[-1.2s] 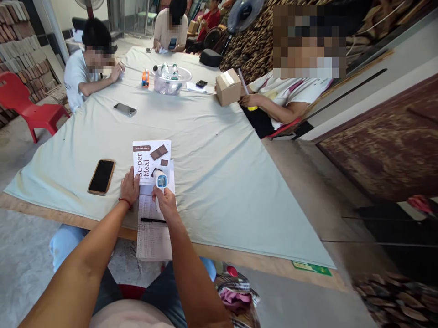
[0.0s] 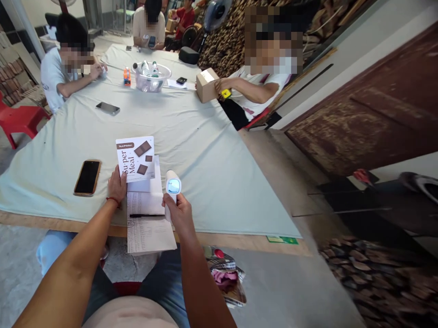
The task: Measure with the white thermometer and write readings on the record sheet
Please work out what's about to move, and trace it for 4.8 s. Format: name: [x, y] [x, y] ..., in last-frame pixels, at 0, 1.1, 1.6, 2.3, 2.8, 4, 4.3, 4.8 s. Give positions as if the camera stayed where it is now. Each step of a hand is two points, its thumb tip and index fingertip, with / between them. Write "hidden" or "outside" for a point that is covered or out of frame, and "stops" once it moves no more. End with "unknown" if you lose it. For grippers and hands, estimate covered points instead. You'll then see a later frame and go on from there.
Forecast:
white and blue infrared thermometer: [172, 190] [197, 211] stops
black pen: [147, 216] [148, 214] [171, 197] [169, 198] [171, 198] [165, 199] stops
white Super Meal box: [136, 159] [147, 171] stops
left hand: [124, 172]/[122, 166] [136, 189]/[128, 169] [141, 196]/[128, 169] [135, 190]/[129, 171] [131, 187]/[129, 170] [142, 196]/[127, 170] unknown
right hand: [164, 193]/[166, 201] [160, 215]/[156, 215] [154, 193]/[154, 191] [152, 195]/[152, 196] stops

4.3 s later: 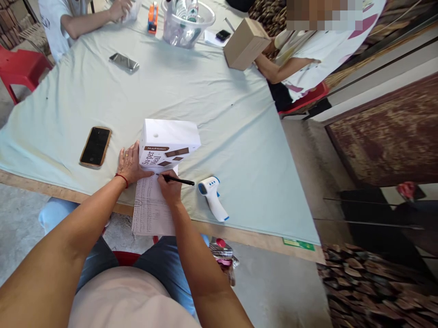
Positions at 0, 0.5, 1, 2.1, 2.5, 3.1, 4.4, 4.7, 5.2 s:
white and blue infrared thermometer: [213, 199] [213, 199] [213, 199] [213, 199] [213, 199] [213, 199] [207, 184] [202, 178] [173, 136]
black pen: [177, 180] [177, 180] [177, 180] [178, 180] [180, 180] [180, 180] [154, 184] stops
white Super Meal box: [170, 145] [170, 145] [170, 145] [170, 145] [170, 145] [170, 145] [155, 134] stops
right hand: [161, 176]/[160, 177] [161, 175]/[161, 176] [161, 175]/[161, 177] [161, 175]/[162, 177] [163, 175]/[163, 176] [163, 175]/[163, 176] [194, 188]/[206, 180] [192, 186]/[199, 179] [163, 143]/[161, 152]

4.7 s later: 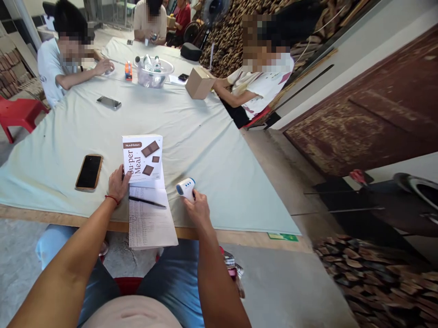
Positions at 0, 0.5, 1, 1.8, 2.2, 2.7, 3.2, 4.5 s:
white and blue infrared thermometer: [188, 190] [155, 157] [154, 159] [176, 174] [205, 188] [199, 194] [201, 205] [201, 205]
black pen: [147, 202] [147, 202] [147, 202] [147, 202] [147, 202] [147, 202] [146, 201] [164, 194]
white Super Meal box: [142, 158] [140, 158] [139, 158] [141, 157] [138, 156] [142, 160] [149, 161] [157, 165]
left hand: [129, 172]/[127, 168] [125, 172]/[126, 168] [126, 172]/[126, 168] [127, 171]/[127, 167] [127, 169]/[127, 168] [129, 172]/[127, 164] [134, 177]/[125, 162] [144, 192]/[132, 165]
right hand: [182, 198]/[187, 192] [149, 163]/[148, 171] [146, 162]/[149, 172] [167, 181]/[167, 187] [194, 194]/[190, 191] [195, 201]/[204, 195] [158, 205]/[156, 205] [152, 193]/[152, 195]

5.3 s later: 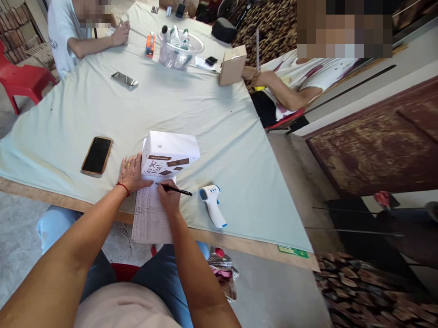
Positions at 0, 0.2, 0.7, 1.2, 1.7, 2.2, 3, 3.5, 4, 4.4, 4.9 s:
white and blue infrared thermometer: [212, 205] [212, 205] [212, 205] [212, 205] [212, 205] [212, 205] [212, 205] [212, 205] [202, 185] [175, 172] [170, 168]
black pen: [175, 190] [176, 190] [177, 189] [178, 189] [179, 190] [181, 190] [187, 208] [188, 200] [201, 203] stops
white Super Meal box: [169, 156] [169, 156] [169, 156] [169, 156] [169, 156] [169, 156] [167, 150] [159, 144] stops
left hand: [151, 182]/[141, 152] [151, 182]/[140, 153] [151, 182]/[140, 153] [150, 182]/[140, 153] [150, 182]/[139, 153] [150, 182]/[140, 153] [146, 168]/[139, 152] [142, 162]/[140, 154] stops
right hand: [160, 186]/[160, 188] [161, 185]/[161, 186] [161, 185]/[161, 187] [161, 185]/[161, 186] [161, 185]/[162, 187] [163, 185]/[163, 187] [177, 193]/[172, 188] [172, 195]/[169, 190] [192, 188]/[195, 187] [162, 175]/[162, 183] [159, 172]/[156, 175]

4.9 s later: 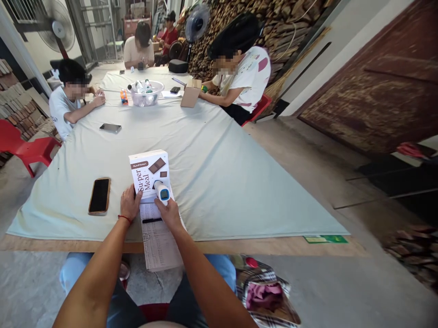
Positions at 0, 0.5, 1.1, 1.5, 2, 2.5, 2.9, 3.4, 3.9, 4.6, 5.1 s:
white and blue infrared thermometer: [162, 193] [162, 195] [213, 198] [205, 200] [209, 215] stops
black pen: [153, 220] [153, 220] [153, 220] [153, 220] [157, 229] [155, 222] [162, 221] [155, 213] [159, 214] [164, 213] [167, 213]
white Super Meal box: [149, 173] [149, 173] [149, 172] [149, 174] [155, 177] [158, 181] stops
left hand: [139, 191]/[138, 187] [140, 191]/[138, 187] [140, 190]/[138, 186] [140, 191]/[138, 187] [141, 196]/[134, 184] [147, 201]/[140, 186] [153, 207]/[137, 183] stops
right hand: [156, 198]/[156, 201] [155, 200]/[156, 201] [203, 201]/[203, 205] [202, 208]/[206, 202] [173, 223]/[169, 217] [174, 218]/[172, 218] [165, 208]/[165, 205] [163, 210]/[163, 211] stops

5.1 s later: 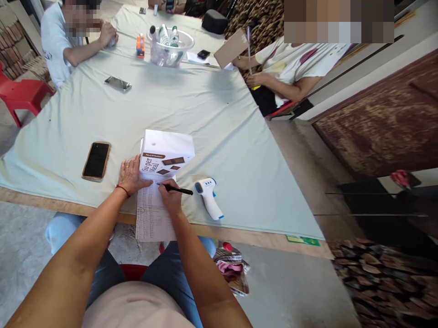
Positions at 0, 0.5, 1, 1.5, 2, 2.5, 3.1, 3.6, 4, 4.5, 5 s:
white and blue infrared thermometer: [209, 198] [209, 198] [209, 198] [209, 198] [209, 198] [209, 198] [201, 183] [173, 154] [172, 151] [172, 154] [182, 165]
black pen: [177, 190] [177, 190] [176, 189] [177, 189] [192, 207] [160, 198] stops
white Super Meal box: [166, 154] [166, 154] [166, 154] [166, 154] [164, 156] [160, 150] [158, 146] stops
left hand: [149, 183]/[139, 156] [149, 182]/[140, 156] [149, 183]/[139, 156] [148, 182]/[140, 155] [143, 175]/[138, 154] [143, 171]/[136, 157] stops
right hand: [161, 185]/[161, 187] [161, 185]/[162, 187] [162, 185]/[162, 187] [162, 185]/[163, 187] [181, 188]/[176, 184] [173, 199]/[169, 196] [196, 190]/[198, 187] [164, 161]/[165, 167] [165, 159]/[165, 166] [163, 162]/[164, 168] [174, 171]/[173, 179]

